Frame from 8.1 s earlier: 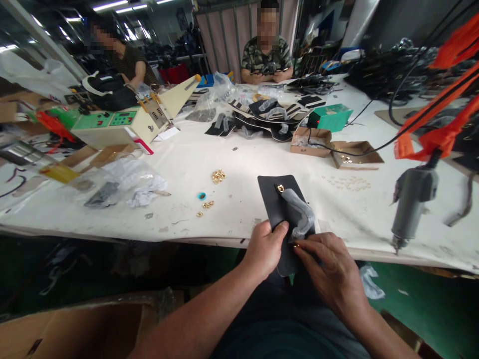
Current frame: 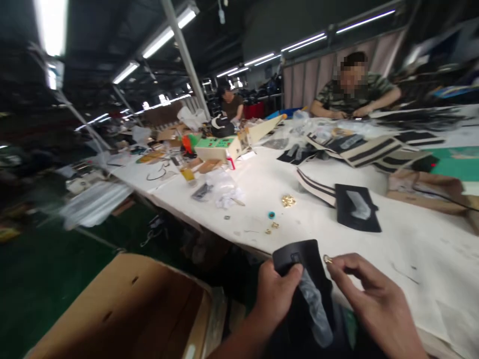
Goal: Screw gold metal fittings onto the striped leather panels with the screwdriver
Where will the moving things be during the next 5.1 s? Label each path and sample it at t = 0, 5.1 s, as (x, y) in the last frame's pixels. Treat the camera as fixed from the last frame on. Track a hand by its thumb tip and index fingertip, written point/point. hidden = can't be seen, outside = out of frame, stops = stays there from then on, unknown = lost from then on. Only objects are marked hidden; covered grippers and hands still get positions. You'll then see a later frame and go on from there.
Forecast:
striped beige and black leather panel with wrapped handle: (308, 294) outside
left hand: (307, 265)/(306, 268) (426, 301)/(421, 277)
right hand: (340, 271)/(344, 278) (410, 288)/(418, 295)

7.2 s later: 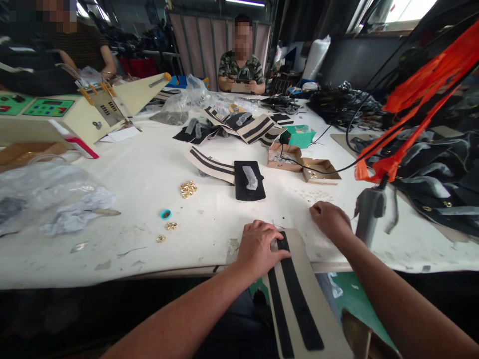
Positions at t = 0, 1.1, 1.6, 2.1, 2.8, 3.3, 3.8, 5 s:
grey electric screwdriver: (369, 213) (369, 213) (369, 213) (353, 213) (327, 212) (326, 213) (323, 215) (333, 215)
right hand: (314, 209)/(313, 213) (285, 241)/(287, 245) (329, 232)/(333, 227) unknown

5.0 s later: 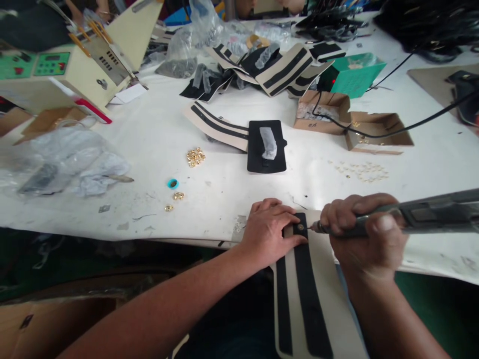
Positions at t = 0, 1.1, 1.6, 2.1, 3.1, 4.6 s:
striped beige and black leather panel with wrapped handle: (308, 291) (308, 290) (309, 292) (308, 283) (245, 327) (218, 301)
grey electric screwdriver: (408, 216) (382, 211) (396, 204) (459, 237) hidden (444, 229)
small gold flat-head screw: (301, 226) hidden hidden (297, 227) (210, 296) hidden
left hand: (306, 240)/(300, 223) (310, 236)/(301, 227) (310, 236)/(301, 225) (305, 237)/(294, 223) outside (212, 309)/(229, 289)
right hand: (369, 216)/(362, 215) (321, 216)/(326, 219) (340, 215)/(334, 208) (433, 243)/(424, 234) (289, 267)/(276, 251) (227, 303)/(226, 308)

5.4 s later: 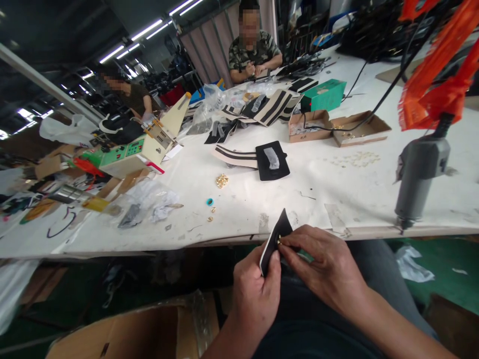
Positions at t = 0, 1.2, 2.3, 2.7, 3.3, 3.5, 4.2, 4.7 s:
striped beige and black leather panel with wrapped handle: (275, 247) (291, 255) (319, 270) (320, 258) (322, 257) (322, 261) (325, 268) (324, 267)
small gold flat-head screw: hidden hidden (320, 304) (325, 289) (328, 291) (329, 293) (325, 294) (324, 293)
left hand: (275, 254)/(283, 262) (310, 288)/(295, 242) (303, 221)/(276, 194) (302, 217)/(290, 196) (307, 216)/(301, 201) (306, 221)/(301, 205) (307, 224)/(305, 209) (304, 222)/(303, 204)
right hand: (285, 246)/(280, 247) (300, 275)/(285, 243) (313, 219)/(305, 226) (309, 214)/(305, 220) (312, 214)/(316, 226) (313, 219)/(318, 229) (314, 221)/(320, 223) (315, 220)/(317, 222)

